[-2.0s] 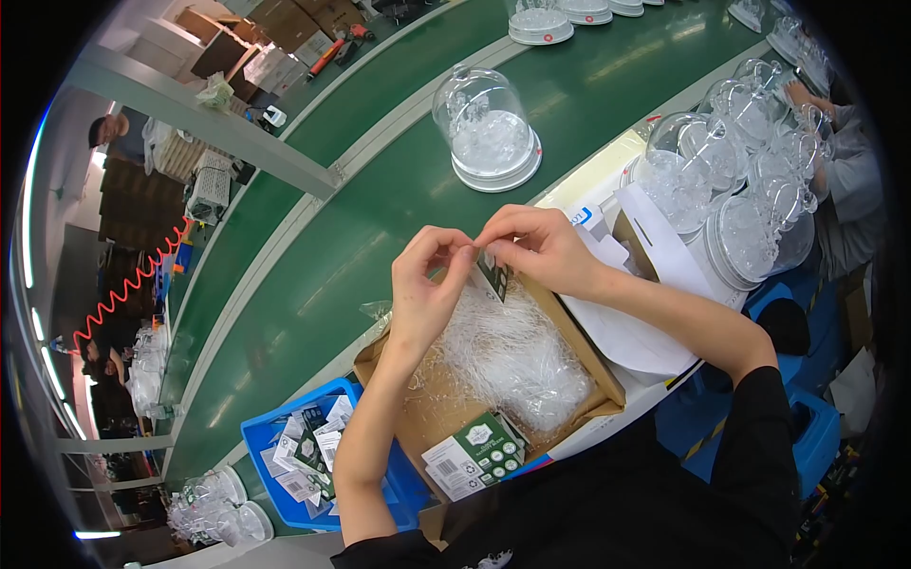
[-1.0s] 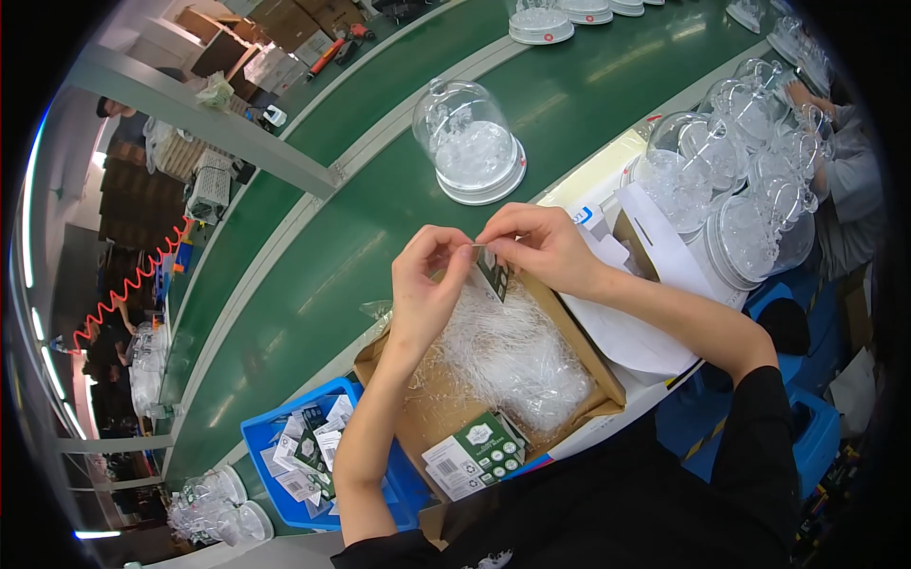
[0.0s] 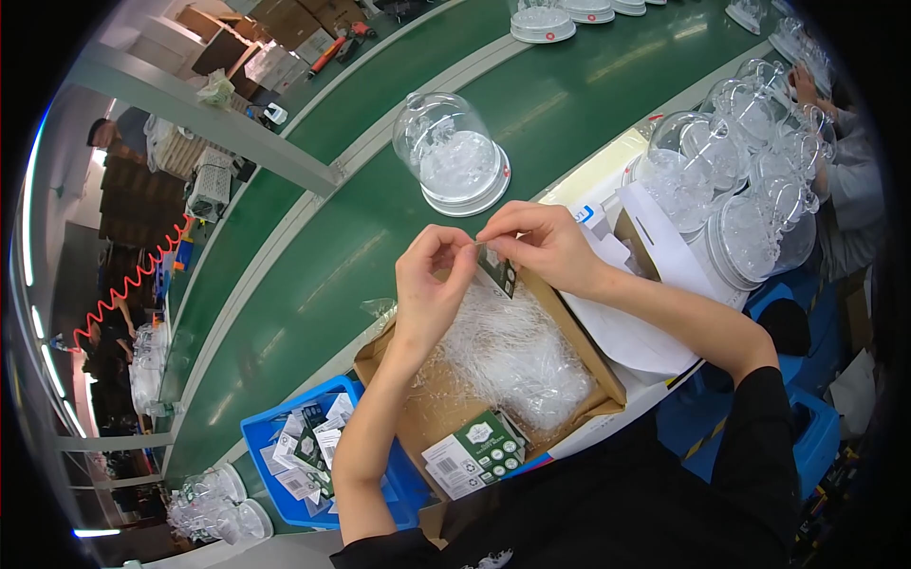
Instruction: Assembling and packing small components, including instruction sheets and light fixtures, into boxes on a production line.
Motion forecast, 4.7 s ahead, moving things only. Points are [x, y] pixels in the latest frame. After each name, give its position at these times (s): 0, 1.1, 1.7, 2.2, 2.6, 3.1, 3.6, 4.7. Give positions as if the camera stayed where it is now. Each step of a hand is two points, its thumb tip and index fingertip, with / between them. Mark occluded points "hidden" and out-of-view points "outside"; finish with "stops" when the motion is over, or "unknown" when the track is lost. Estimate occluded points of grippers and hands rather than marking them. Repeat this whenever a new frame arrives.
green and white hang tag: [497, 272] [502, 280] [488, 280] [485, 275] [447, 195] [376, 199] [372, 190] [351, 203]
left hand: [471, 247]/[467, 244] [480, 256]/[474, 251] [481, 246]/[475, 238] [481, 239]/[476, 226] [469, 224]/[443, 192] [359, 196]/[345, 184] [347, 192]/[336, 185] [328, 214]/[313, 190]
right hand: [497, 244]/[483, 241] [494, 253]/[491, 249] [502, 242]/[499, 241] [505, 227]/[504, 229] [482, 165]/[482, 170] [386, 157]/[394, 155] [368, 138]/[379, 140] [359, 170]/[380, 166]

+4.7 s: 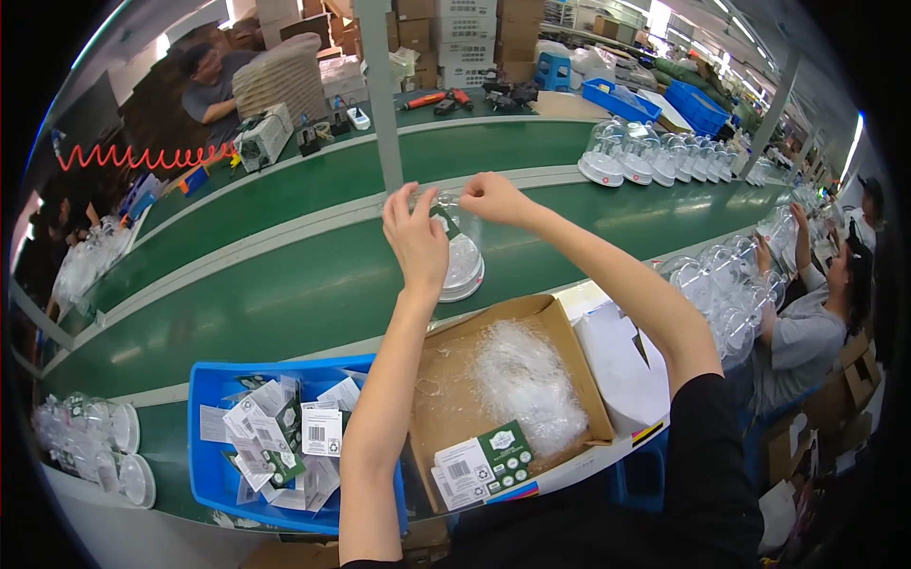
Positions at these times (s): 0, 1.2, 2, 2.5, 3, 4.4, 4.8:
clear dome lamp with white base: [455, 256] [431, 255] [409, 255] [357, 232] [324, 166] [318, 196] [318, 196]
left hand: [429, 218]/[433, 192] [443, 219]/[438, 206] [402, 209]/[392, 188] [333, 183]/[326, 178] [315, 126]/[311, 122] [552, 338]/[541, 333] [512, 305]/[502, 307]
right hand: [460, 203]/[472, 209] [439, 213]/[457, 217] [567, 337]/[567, 327] [648, 379]/[644, 375] [620, 426]/[610, 414] [598, 349]/[594, 332] [541, 359]/[539, 343]

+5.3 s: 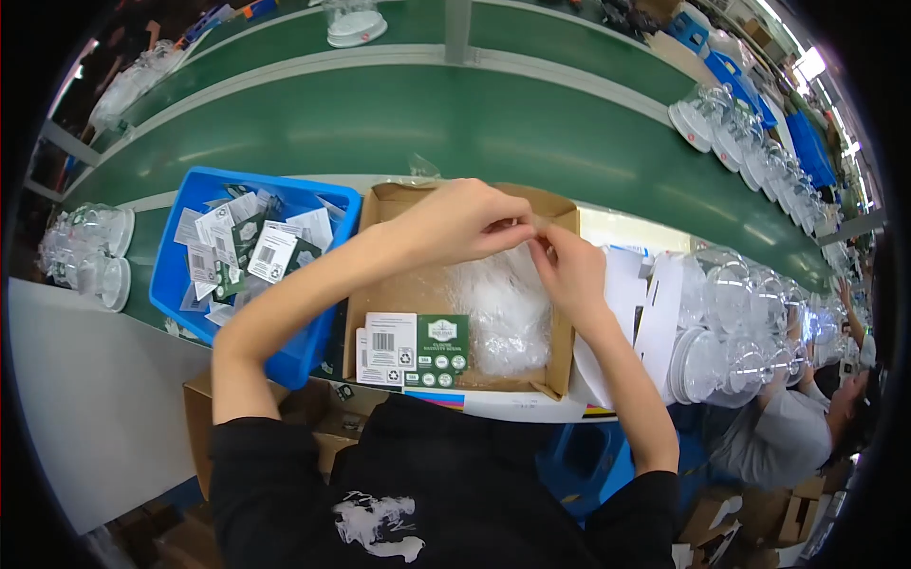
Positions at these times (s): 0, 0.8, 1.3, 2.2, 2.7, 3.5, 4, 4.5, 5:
green and white hang tag: [417, 349] [426, 328] [417, 327] [507, 200] [506, 199] [505, 217] [490, 194] [495, 238] [505, 233]
left hand: [521, 241]/[511, 230] [398, 326]/[420, 294] [402, 323]/[412, 301] [507, 167]/[512, 169] [487, 172]/[506, 164] [513, 196]/[516, 197] [491, 167]/[497, 169] [522, 208]/[510, 213] [520, 207]/[511, 215]
right hand: [536, 244]/[538, 242] [529, 244]/[534, 242] [521, 252]/[529, 252] [563, 205]/[560, 208] [531, 223]/[535, 219] [498, 257]/[503, 243] [535, 218]/[533, 220] [526, 225]/[524, 221] [529, 220]/[527, 216]

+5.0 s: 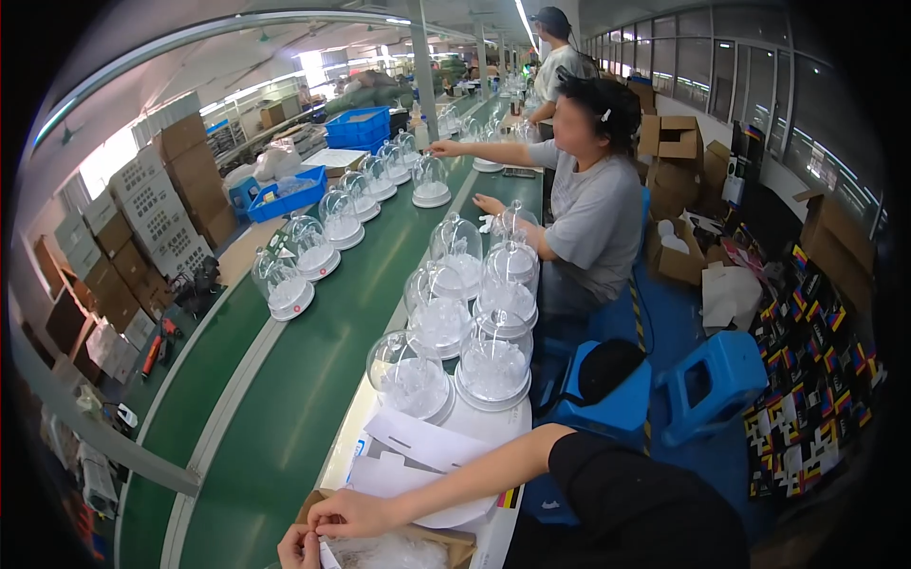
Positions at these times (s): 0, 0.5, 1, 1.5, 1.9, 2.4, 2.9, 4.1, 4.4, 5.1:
green and white hang tag: [327, 553] [293, 554] [291, 548] [323, 540] [328, 530] [328, 535] [331, 536] [350, 537] [342, 545] [334, 528]
left hand: [312, 532]/[319, 536] [273, 533]/[281, 536] [275, 533]/[281, 540] [310, 532]/[317, 540] [311, 530]/[311, 530] [311, 530]/[307, 525] [314, 531]/[306, 524] [319, 530]/[320, 529] stops
right hand: [321, 533]/[319, 530] [319, 529]/[324, 533] [326, 537]/[320, 536] [316, 529]/[315, 526] [305, 519]/[309, 521] [308, 521]/[315, 525] [315, 528]/[317, 529] [335, 521]/[326, 521] [331, 520]/[323, 520] [324, 503]/[323, 505]

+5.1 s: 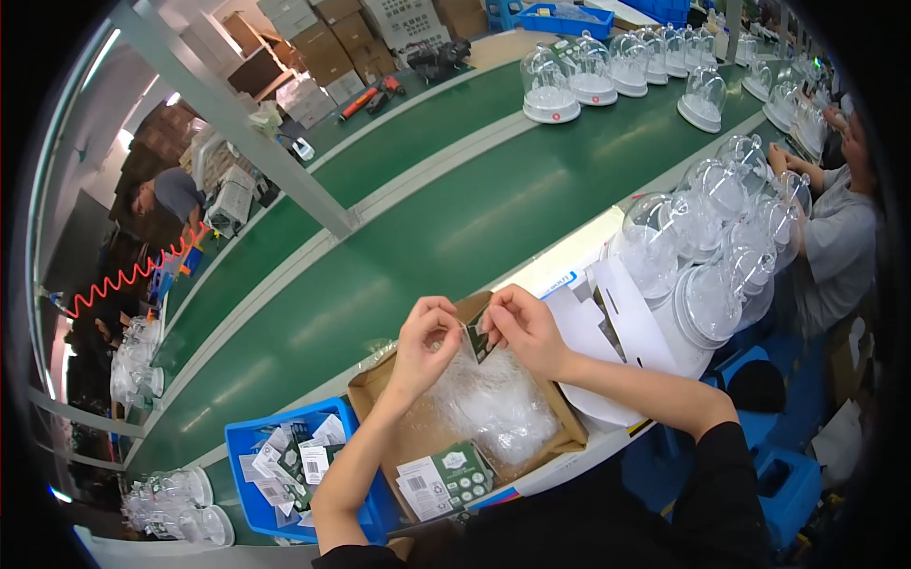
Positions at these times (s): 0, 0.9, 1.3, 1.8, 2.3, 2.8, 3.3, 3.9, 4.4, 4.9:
green and white hang tag: [478, 340] [468, 358] [482, 349] [482, 350] [485, 350] [479, 355] [495, 364] stops
left hand: [458, 332]/[457, 331] [441, 329]/[438, 339] [463, 335]/[463, 325] [465, 333]/[466, 326] [466, 334]/[467, 329] [468, 336]/[466, 328] [481, 335]/[481, 308] [483, 332]/[486, 313] [482, 335]/[484, 312] [475, 336]/[475, 327]
right hand: [492, 311]/[489, 312] [476, 338]/[474, 334] [480, 327]/[480, 326] [480, 329]/[479, 327] [481, 328]/[481, 326] [480, 333]/[484, 329] [493, 335]/[494, 331] [493, 333]/[494, 329] [490, 328]/[493, 324] [488, 327]/[490, 324]

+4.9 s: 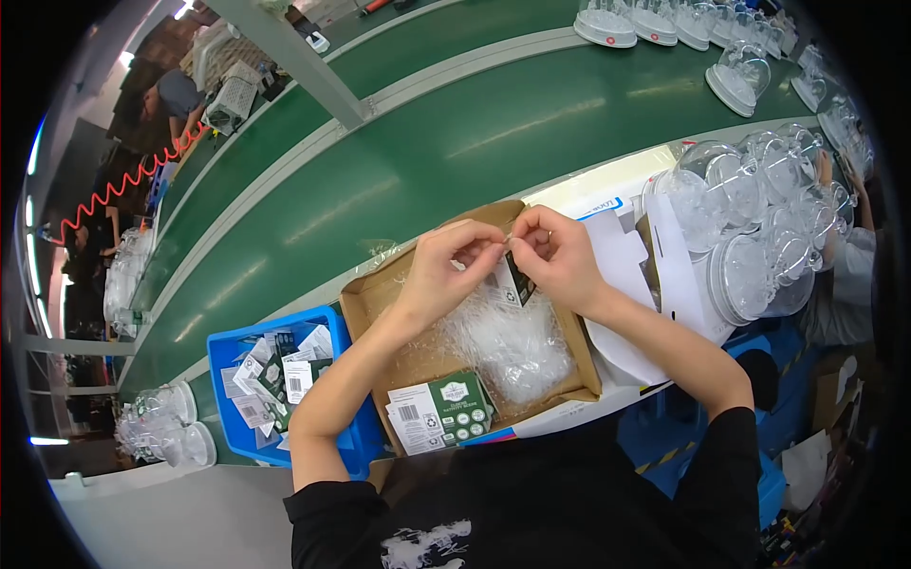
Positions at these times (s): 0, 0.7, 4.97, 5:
green and white hang tag: [514, 280] [491, 284] [493, 262] [492, 260]
left hand: [498, 250]/[499, 239] [469, 243]/[471, 244] unknown
right hand: [514, 242]/[517, 239] [495, 249]/[497, 242] [511, 264]/[518, 260] [513, 259]/[520, 256]

